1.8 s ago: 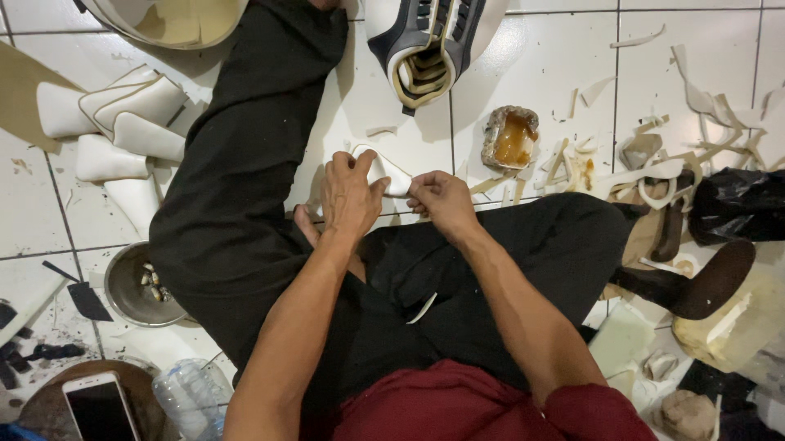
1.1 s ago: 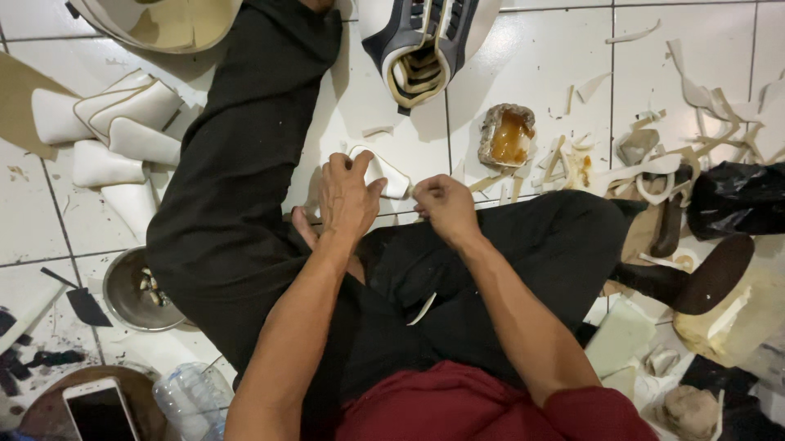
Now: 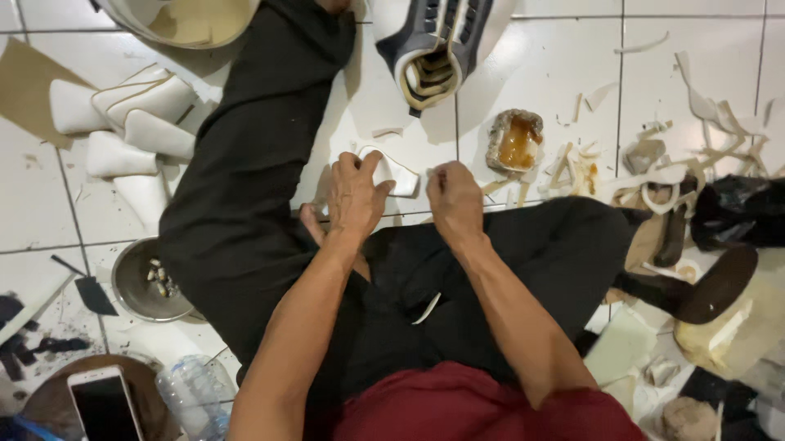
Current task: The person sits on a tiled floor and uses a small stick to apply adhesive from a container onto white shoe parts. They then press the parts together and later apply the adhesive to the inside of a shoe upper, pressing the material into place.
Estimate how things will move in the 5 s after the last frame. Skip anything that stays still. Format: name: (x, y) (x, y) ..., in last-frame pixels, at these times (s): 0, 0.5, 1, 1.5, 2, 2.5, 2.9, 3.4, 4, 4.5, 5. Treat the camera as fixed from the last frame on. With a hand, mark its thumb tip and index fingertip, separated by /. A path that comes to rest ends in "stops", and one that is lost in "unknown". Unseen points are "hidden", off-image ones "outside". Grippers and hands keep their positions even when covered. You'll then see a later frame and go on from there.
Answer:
white padded shoe tongue: (390, 174) (386, 192) (164, 140) (64, 174) (80, 176) stops
white padded shoe tongue: (143, 198) (143, 198) (143, 198) (143, 198) (166, 188) (109, 168) (394, 177) (395, 184) stops
small glue applicator stick: (429, 174) (455, 196) (441, 195) (435, 198) (484, 180) (531, 147) (531, 155) (530, 166) (423, 204) (410, 190) (416, 187)
left hand: (390, 185)/(379, 159) (378, 188)/(361, 156) (126, 133)/(101, 123) (97, 188)/(74, 198) (174, 209)/(153, 211) (124, 171)/(82, 162) (390, 174)/(352, 158) (392, 187)/(384, 168) (394, 193)/(390, 177) stops
right hand: (433, 175)/(438, 176) (460, 198)/(467, 190) (443, 196)/(450, 185) (439, 193)/(443, 187) (487, 181)/(489, 177) (534, 150)/(537, 163) (521, 150)/(524, 151) (533, 173)/(538, 174) (428, 202)/(427, 197) (415, 195)/(415, 191) (419, 189)/(417, 185)

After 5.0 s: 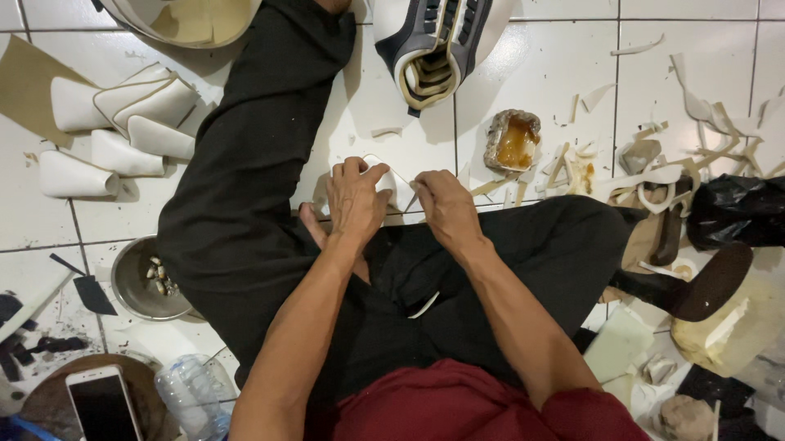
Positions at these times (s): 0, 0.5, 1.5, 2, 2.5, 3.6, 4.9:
small glue applicator stick: (413, 185) (413, 186) (416, 198) (410, 207) (415, 194) (413, 205) (452, 207)
left hand: (387, 193)/(386, 172) (387, 193)/(386, 172) (387, 194)/(385, 172) (387, 192)/(385, 171) (388, 194)/(385, 171) (387, 193)/(384, 171) (376, 195)/(360, 149)
right hand: (416, 187)/(414, 183) (417, 190)/(414, 187) (418, 199)/(419, 196) (415, 197)/(416, 195) (417, 196)/(423, 194) (414, 210)/(415, 204) (454, 212)/(457, 205)

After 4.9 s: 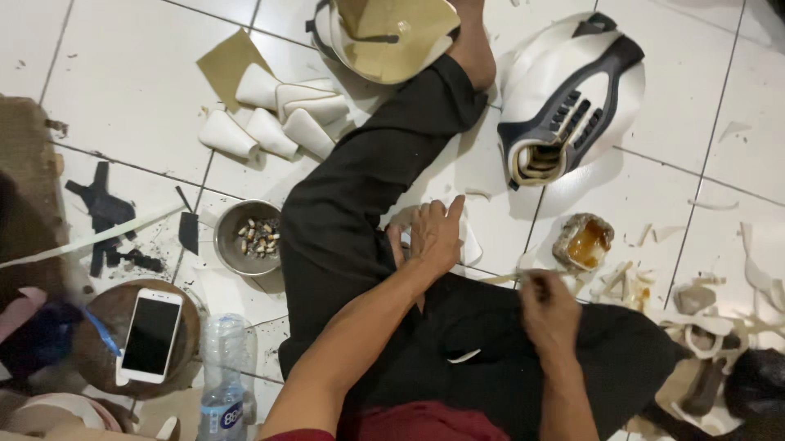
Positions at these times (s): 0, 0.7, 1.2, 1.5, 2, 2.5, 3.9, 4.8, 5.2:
white padded shoe tongue: (461, 239) (324, 132) (315, 132) stops
small glue applicator stick: (521, 274) (539, 267) (541, 272) (537, 268) (548, 273) (553, 271) (577, 356) (554, 408) (581, 334)
left hand: (456, 240)/(459, 197) (303, 117)/(293, 103) (233, 133)/(190, 120) (337, 203)/(324, 184) (419, 265)/(373, 207) (473, 360)/(421, 284) (191, 310)/(266, 248) (508, 289)/(512, 275) (521, 179)/(531, 182)
right hand: (523, 279)/(526, 274) (547, 269)/(550, 265) (546, 271)/(553, 265) (545, 269)/(547, 262) (561, 276)/(559, 267) (568, 269)/(566, 262) (586, 367)/(581, 350) (563, 422)/(562, 403) (590, 346)/(581, 330)

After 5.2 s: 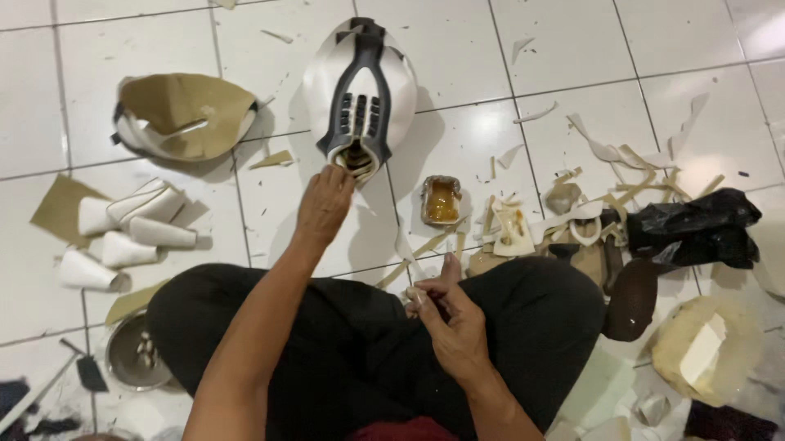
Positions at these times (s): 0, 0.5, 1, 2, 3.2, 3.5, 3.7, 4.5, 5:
small glue applicator stick: (412, 293) (400, 266) (449, 214) (448, 185) (349, 238) (352, 236) (348, 236) (340, 240) (372, 215)
white and navy shoe upper: (361, 100) (358, 99) (286, 155) (335, 227) (331, 229) stops
left hand: (339, 184)/(347, 183) (330, 174)/(348, 172) (230, 189)/(237, 188) (279, 207)/(253, 198) (328, 249)/(343, 226) (328, 249)/(344, 224) (328, 251)/(344, 224) stops
right hand: (420, 299)/(415, 288) (406, 270)/(404, 263) (446, 225)/(452, 215) (453, 193)/(452, 189) (353, 238)/(356, 233) (355, 238)/(357, 234) (354, 243)/(355, 239) (348, 251)/(349, 250) (375, 217)/(376, 212)

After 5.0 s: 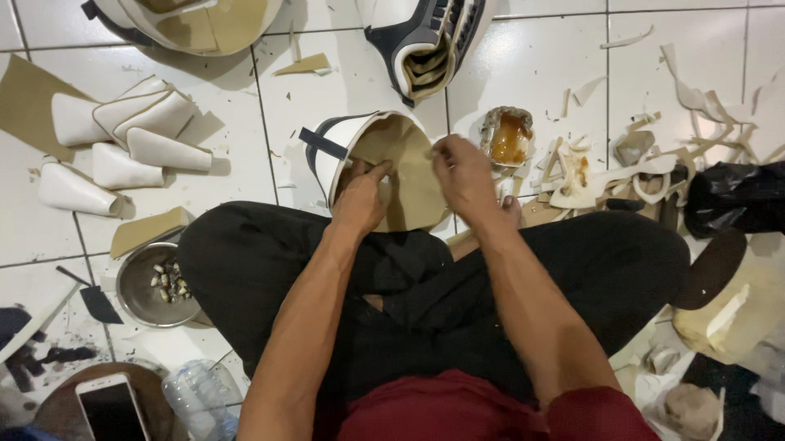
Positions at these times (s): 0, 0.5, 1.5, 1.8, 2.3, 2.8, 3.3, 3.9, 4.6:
small glue applicator stick: (432, 152) (518, 124) (507, 145) (443, 190) (393, 165) (403, 163) (390, 167) (391, 194) (402, 167)
left hand: (373, 195)/(391, 159) (347, 191)/(300, 145) (342, 170)/(319, 136) (369, 189)/(378, 156) (371, 189)/(382, 147) (370, 187)/(381, 146) (366, 187)/(381, 147) (361, 190)/(380, 145) (360, 190)/(382, 146)
right hand: (434, 155)/(435, 148) (525, 133)/(528, 130) (508, 160)/(513, 162) (455, 193)/(453, 185) (399, 168)/(404, 166) (407, 167)/(410, 162) (399, 173)/(398, 169) (395, 197)/(394, 192) (403, 167)/(404, 162)

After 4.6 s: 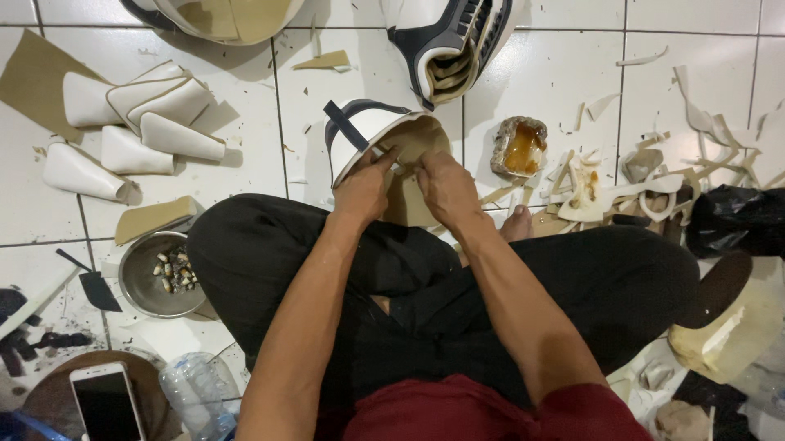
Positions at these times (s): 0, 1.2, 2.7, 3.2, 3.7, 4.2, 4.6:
small glue applicator stick: (417, 169) (504, 147) (511, 138) (535, 138) (541, 140) (527, 133) (551, 144)
white and navy shoe upper: (390, 158) (392, 162) (290, 50) stops
white and navy shoe upper: (451, 33) (451, 33) (467, 2) (530, 43) (384, 166) (385, 155) (386, 143)
left hand: (375, 189)/(399, 147) (344, 167)/(311, 130) (434, 98)/(436, 96) (502, 113)/(496, 86) (321, 138)/(329, 138) (376, 140)/(302, 114) (362, 136)/(298, 109)
right hand: (418, 169)/(419, 164) (513, 149)/(516, 147) (513, 139)/(514, 139) (541, 136)/(541, 135) (545, 145)/(544, 144) (537, 144)/(531, 143) (549, 152)/(547, 153)

